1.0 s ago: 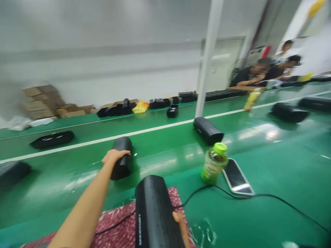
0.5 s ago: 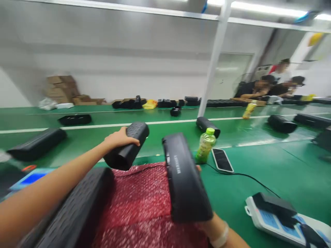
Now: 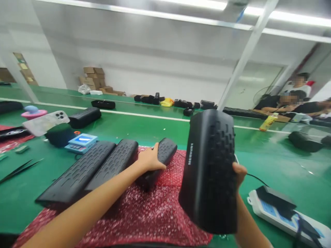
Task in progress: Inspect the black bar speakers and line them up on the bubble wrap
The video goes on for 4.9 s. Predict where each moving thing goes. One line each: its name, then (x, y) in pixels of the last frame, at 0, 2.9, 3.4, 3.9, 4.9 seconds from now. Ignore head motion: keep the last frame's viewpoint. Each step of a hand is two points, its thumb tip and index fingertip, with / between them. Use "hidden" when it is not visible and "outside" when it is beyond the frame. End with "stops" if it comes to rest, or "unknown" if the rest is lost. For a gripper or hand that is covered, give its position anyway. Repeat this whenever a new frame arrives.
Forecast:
black bar speaker: (209, 171) hidden hidden (156, 104) (166, 108)
black bar speaker: (157, 163) (157, 140) stops

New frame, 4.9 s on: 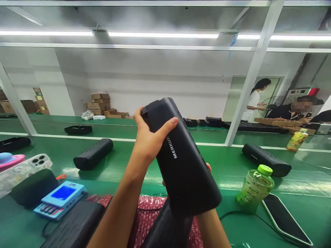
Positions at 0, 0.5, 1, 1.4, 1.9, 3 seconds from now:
black bar speaker: (181, 157) (172, 152) (171, 157) (195, 146) (248, 141) (255, 154)
left hand: (175, 118)/(144, 107) (177, 120)/(155, 110) unknown
right hand: (207, 160)/(175, 168) (174, 180)/(189, 156) (178, 201)/(193, 161) (213, 161)/(192, 153) (246, 165)/(219, 148) (274, 171)/(241, 139)

